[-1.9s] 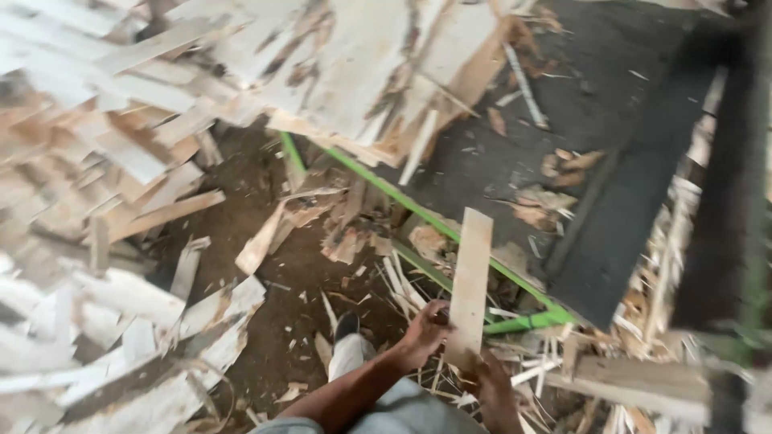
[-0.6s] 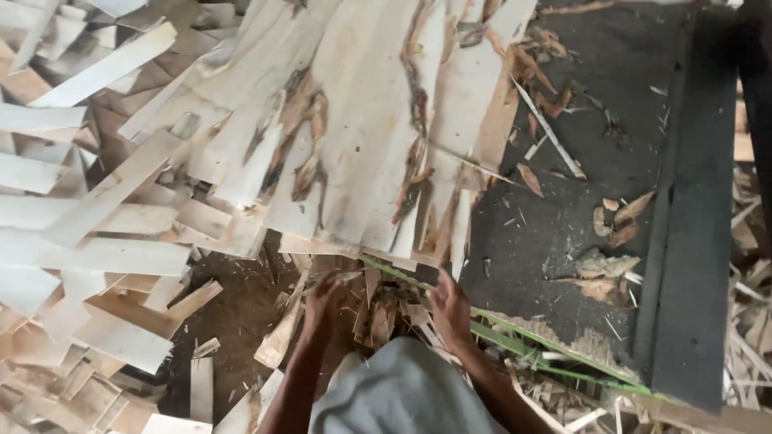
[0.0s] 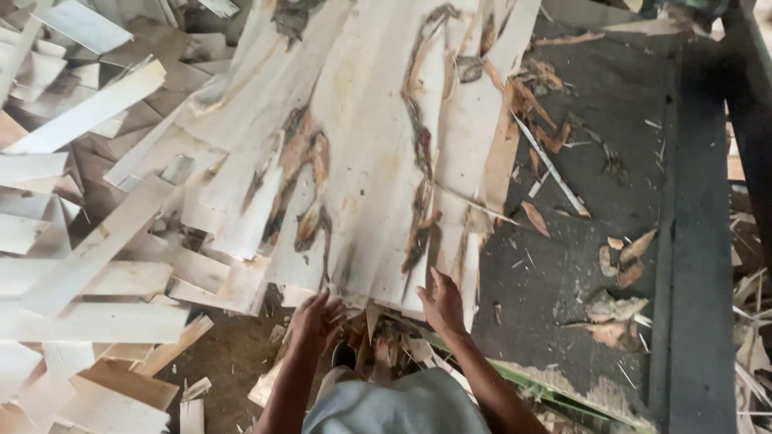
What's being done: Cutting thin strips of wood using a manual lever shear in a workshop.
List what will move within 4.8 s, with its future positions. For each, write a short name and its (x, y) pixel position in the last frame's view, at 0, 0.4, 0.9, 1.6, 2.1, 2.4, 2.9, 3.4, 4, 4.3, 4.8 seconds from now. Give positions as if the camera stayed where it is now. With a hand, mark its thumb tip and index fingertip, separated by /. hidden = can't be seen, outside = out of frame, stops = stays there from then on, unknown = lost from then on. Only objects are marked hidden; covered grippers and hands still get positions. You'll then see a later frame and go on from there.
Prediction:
large forked veneer sheet with bark patches: (372, 145) (372, 145) (372, 145) (371, 135) (393, 145) (369, 145) (361, 140) (374, 149) (378, 162) stops
left hand: (324, 293)/(326, 292) (305, 268)/(299, 263) (299, 241)/(277, 225) (310, 241)/(304, 233) (315, 250)/(308, 246) (299, 245)/(274, 221) (279, 237)/(266, 228) (294, 243)/(292, 235) (307, 241)/(302, 220) (307, 241)/(306, 223) (306, 183)/(319, 192)
right hand: (420, 287)/(435, 267) (411, 276)/(432, 265) (421, 272)/(442, 261) (401, 268)/(412, 263) (460, 300)/(461, 295) (421, 293)/(432, 282) (420, 285)/(436, 270) (451, 310)/(468, 299) (430, 284)/(447, 280) (427, 277)/(439, 286) (429, 277)/(446, 261)

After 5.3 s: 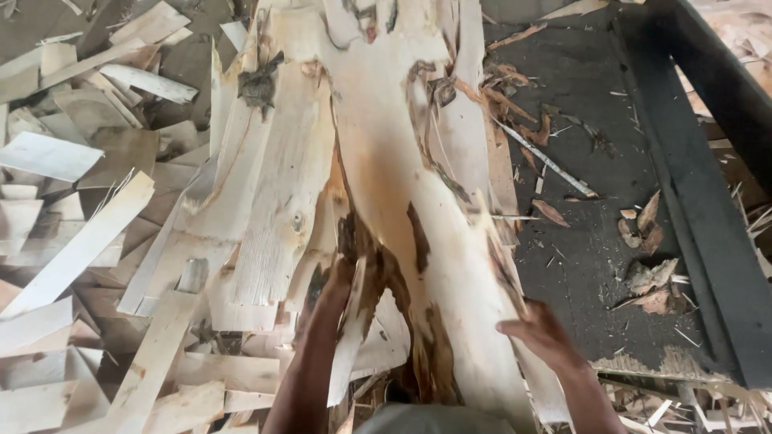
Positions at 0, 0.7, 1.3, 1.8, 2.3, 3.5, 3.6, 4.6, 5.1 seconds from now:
large forked veneer sheet with bark patches: (408, 211) (463, 198) (466, 204) (483, 201) (583, 167) (533, 172) stops
tapered veneer piece with small knots: hidden (381, 190) (381, 190) (381, 190) (381, 190) (389, 223) (386, 218) (496, 197) (573, 265)
left hand: (360, 258)/(366, 258) (429, 272)/(421, 248) (405, 228)/(426, 231) (440, 218)/(441, 212) (522, 151)/(516, 148) (345, 293)/(341, 291) (341, 289)/(340, 287) (593, 343)/(569, 360) (538, 350)/(512, 310)
right hand: (498, 327)/(512, 319) (612, 376)/(616, 345) (567, 334)/(598, 315) (580, 373)/(588, 349) (683, 336)/(726, 316) (506, 308)/(504, 284) (498, 318)/(495, 291) (465, 344)/(460, 337) outside

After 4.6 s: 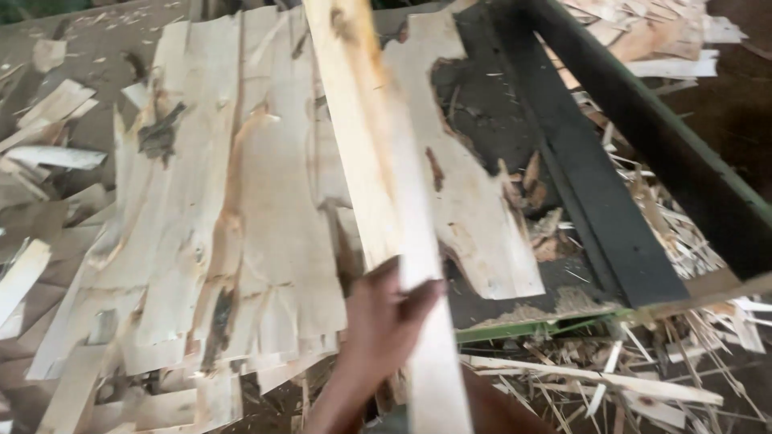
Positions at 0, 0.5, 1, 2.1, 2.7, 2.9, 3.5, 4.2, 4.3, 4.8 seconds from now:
tapered veneer piece with small knots: (386, 181) (486, 227) (494, 227) (565, 209) (556, 217) (551, 219) (562, 220) (565, 154) (562, 152) (561, 145)
green shear lever blade with black handle: (657, 145) (657, 145) (657, 145) (657, 145) (657, 145) (657, 145) (657, 145) (664, 116) (657, 120) (645, 125)
left hand: (438, 283)/(425, 302) (469, 308)/(443, 278) (421, 305)/(407, 295) (614, 283)/(573, 253) (513, 326)/(493, 324) (517, 327)/(497, 318) (536, 333)/(510, 323) (550, 256)/(524, 235) (546, 250)/(522, 227) (545, 248)/(529, 229)
right hand: (406, 318)/(404, 314) outside/(516, 427) (555, 377)/(550, 373) (631, 348)/(594, 350) (695, 325)/(669, 316) (651, 329)/(648, 327) (669, 330)/(655, 321) outside outside outside/(762, 305)

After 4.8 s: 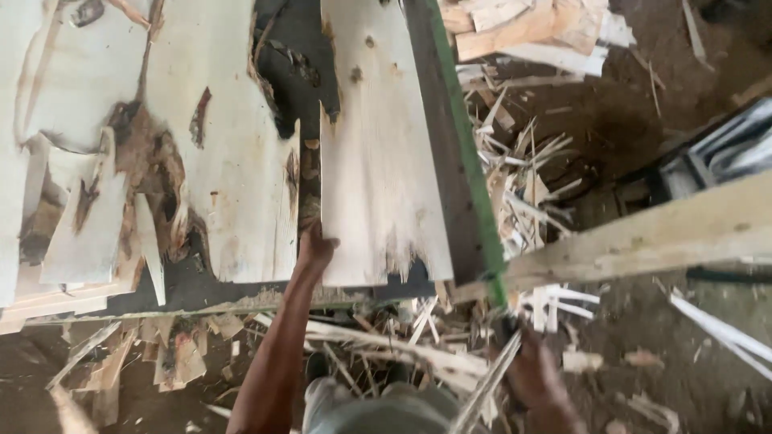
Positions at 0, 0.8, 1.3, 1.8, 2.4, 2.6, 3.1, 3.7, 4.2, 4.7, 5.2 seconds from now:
tapered veneer piece with small knots: (379, 139) (349, 160) (343, 166) (352, 160) (382, 192) (386, 194) (386, 212) (404, 195) (407, 163) (399, 162) (394, 150)
green shear lever blade with black handle: (458, 139) (451, 142) (449, 147) (457, 147) (453, 141) (452, 136) (459, 136) (461, 136) (447, 137) (441, 138) (431, 140)
left hand: (336, 243)/(331, 221) (290, 277)/(264, 251) (400, 256)/(374, 229) (364, 231)/(358, 204) (349, 280)/(342, 253) (358, 283)/(343, 255) (366, 325)/(346, 299) (391, 274)/(375, 247) (407, 236)/(394, 213) (401, 233)/(388, 211) (403, 223)/(386, 207)
right hand: (494, 346)/(495, 330) (478, 349)/(484, 326) (473, 350)/(479, 329) (476, 354)/(482, 337) (475, 349)/(480, 337) (482, 350)/(484, 337) (490, 351)/(491, 340) (487, 348)/(491, 330) (477, 347)/(480, 323) (480, 341)/(481, 308) (468, 331)/(467, 311)

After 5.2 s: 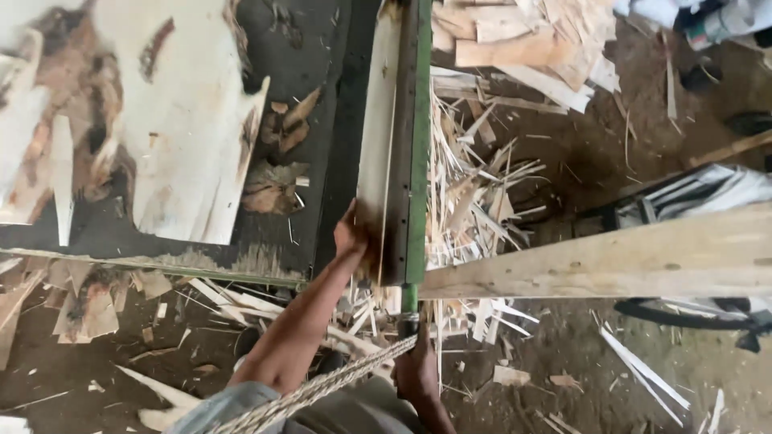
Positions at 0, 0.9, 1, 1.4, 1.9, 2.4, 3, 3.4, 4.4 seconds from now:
tapered veneer piece with small knots: (376, 145) (380, 153) (383, 151) (388, 148) (345, 170) (260, 196) (223, 208) (127, 218) (184, 168)
green shear lever blade with black handle: (413, 145) (417, 149) (421, 146) (419, 159) (421, 150) (435, 149) (436, 147) (434, 149) (419, 176)
left hand: (368, 222)/(356, 201) (368, 237)/(367, 204) (370, 238)/(366, 205) (364, 238)/(368, 205) (316, 247)/(317, 241) (256, 251)/(219, 212) (211, 250)/(204, 205) (121, 240)/(178, 202) (172, 179)/(210, 150)
right hand: (402, 348)/(408, 327) (418, 356)/(424, 343) (435, 349)/(425, 350) (398, 351)/(399, 344) (409, 365)/(415, 337) (411, 361)/(421, 349) (419, 372)/(432, 348) (408, 360)/(423, 345) (393, 347)/(404, 336)

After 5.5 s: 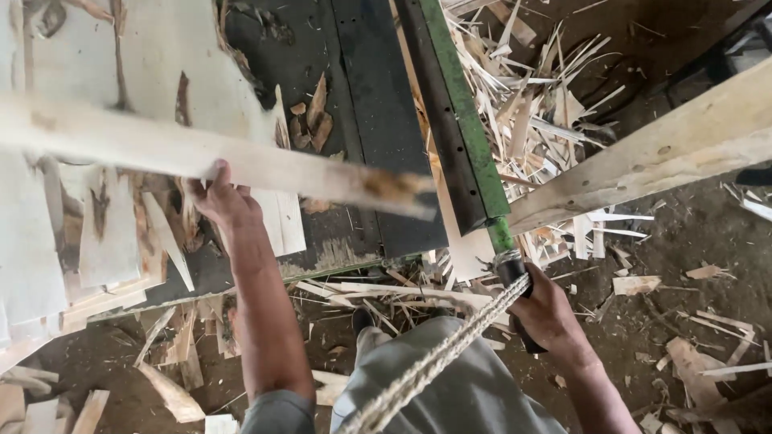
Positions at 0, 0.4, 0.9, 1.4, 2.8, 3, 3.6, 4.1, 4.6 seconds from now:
tapered veneer piece with small knots: (193, 154) (249, 200) (278, 200) (279, 203) hidden hidden hidden hidden hidden
green shear lever blade with black handle: (452, 108) (446, 118) (467, 112) (445, 127) (439, 86) stops
long orange-tan veneer slat: (444, 199) (444, 199) (444, 199) (444, 199) (444, 199) (444, 199) (503, 144) (501, 136) (532, 136)
left hand: (228, 162)/(194, 159) (308, 197)/(291, 192) (334, 195)/(316, 193) (327, 200)/(314, 196) (158, 343)/(167, 329) (237, 311)/(240, 298) (368, 282)/(361, 273) (358, 299)/(350, 292) (400, 215)/(397, 201)
right hand: (500, 283)/(503, 279) (494, 289)/(497, 273) (522, 290)/(519, 281) (482, 297)/(491, 282) (281, 338)/(283, 316) (360, 326)/(357, 313) (493, 268)/(516, 256) (479, 254)/(491, 253) (531, 214)/(534, 221)

